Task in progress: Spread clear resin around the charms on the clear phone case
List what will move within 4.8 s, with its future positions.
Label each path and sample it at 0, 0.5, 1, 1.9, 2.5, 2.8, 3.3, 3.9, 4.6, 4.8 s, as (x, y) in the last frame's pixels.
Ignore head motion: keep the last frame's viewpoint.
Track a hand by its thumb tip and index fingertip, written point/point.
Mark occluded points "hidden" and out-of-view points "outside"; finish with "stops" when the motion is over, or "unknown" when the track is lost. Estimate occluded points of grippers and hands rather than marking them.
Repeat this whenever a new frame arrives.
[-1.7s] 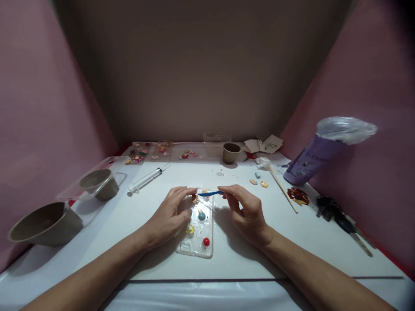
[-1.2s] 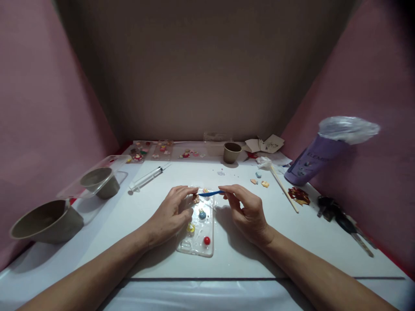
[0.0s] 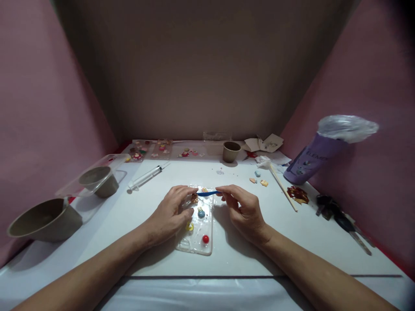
right hand: (228, 197)/(216, 190) (231, 192)/(222, 186) (230, 191)/(223, 185) (230, 192)/(222, 186) (231, 197)/(220, 190) (229, 202)/(217, 193) (231, 202)/(217, 193) (230, 198)/(220, 190) stops

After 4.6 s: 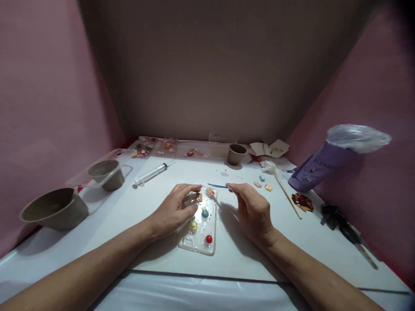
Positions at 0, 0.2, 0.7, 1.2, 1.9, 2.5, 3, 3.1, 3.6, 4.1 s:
blue plastic knife: (224, 187) (224, 189) (230, 193) (231, 195) (226, 188) (227, 201) (228, 205) (228, 205) (226, 207) (224, 210)
right hand: (239, 194)/(226, 188) (238, 195)/(227, 188) (243, 198)/(232, 187) (242, 199)/(233, 189) (240, 194)/(229, 186) (242, 197)/(234, 190) (243, 200)/(233, 195) (243, 199)/(233, 195) (242, 200)/(231, 196) (239, 203)/(228, 200)

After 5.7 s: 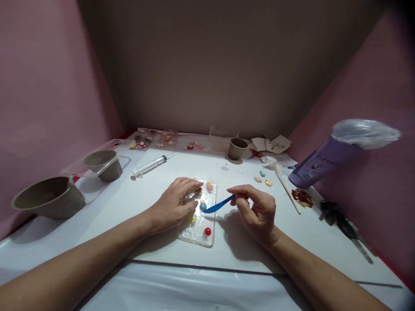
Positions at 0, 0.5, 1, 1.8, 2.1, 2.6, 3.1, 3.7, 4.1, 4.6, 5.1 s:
blue plastic knife: (224, 203) (223, 203) (219, 204) (219, 204) (221, 200) (227, 192) (235, 176) (238, 182) (236, 190) (234, 201) (233, 207)
left hand: (193, 202)/(205, 186) (194, 203)/(206, 191) (196, 202)/(206, 193) (196, 202)/(207, 195) (196, 202)/(207, 194) (199, 193)/(205, 183) (196, 186)/(201, 177) (195, 185)/(199, 176) (197, 186)/(199, 176) stops
right hand: (239, 197)/(229, 194) (238, 197)/(227, 194) (236, 197)/(225, 195) (236, 200)/(225, 197) (239, 196)/(230, 192) (243, 187)/(235, 183) (250, 176)/(247, 170) (253, 179)/(244, 176) (253, 190)/(243, 190) (250, 199)/(242, 200) (251, 205)/(242, 205)

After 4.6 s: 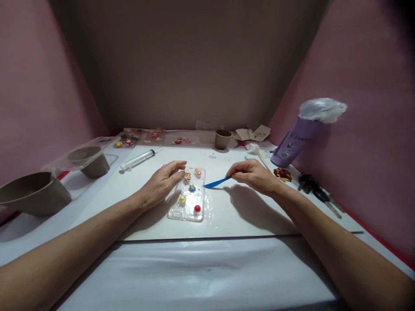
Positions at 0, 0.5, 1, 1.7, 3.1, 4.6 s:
blue plastic knife: (220, 181) (219, 186) (219, 198) (211, 179) (207, 181) (207, 181)
right hand: (233, 176)/(227, 180) (235, 180)/(227, 184) (233, 186)/(227, 192) (226, 177)/(220, 176) (223, 178)/(217, 180) (224, 179)/(217, 180)

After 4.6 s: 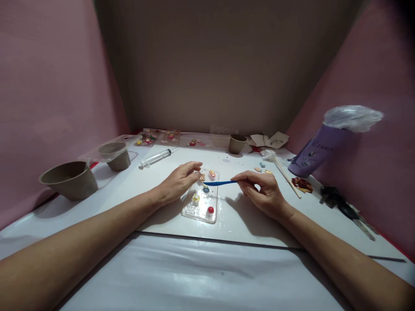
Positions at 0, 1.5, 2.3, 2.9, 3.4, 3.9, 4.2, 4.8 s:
blue plastic knife: (222, 182) (222, 185) (223, 183) (238, 180) (233, 185) (232, 191) (232, 195) (232, 210)
right hand: (240, 182)/(233, 182) (240, 183)/(232, 184) (242, 181)/(235, 183) (253, 174)/(247, 177) (249, 180)/(243, 183) (247, 184)/(242, 187) (245, 186)/(241, 191) (243, 197)/(239, 200)

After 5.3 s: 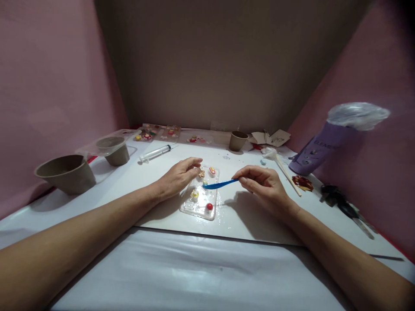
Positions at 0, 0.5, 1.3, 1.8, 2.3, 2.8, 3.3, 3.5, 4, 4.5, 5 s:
blue plastic knife: (222, 184) (214, 188) (213, 187) (213, 187) (213, 188) (214, 187) (214, 188) (213, 190) (230, 183) (235, 204) (238, 201)
right hand: (239, 178)/(234, 180) (235, 186)/(227, 186) (234, 186)/(225, 186) (234, 185)/(225, 186) (235, 186)/(224, 187) (236, 185)/(225, 186) (235, 186)/(225, 186) (233, 186)/(225, 187) (247, 174)/(242, 175) (246, 186)/(243, 191) (251, 183)/(247, 188)

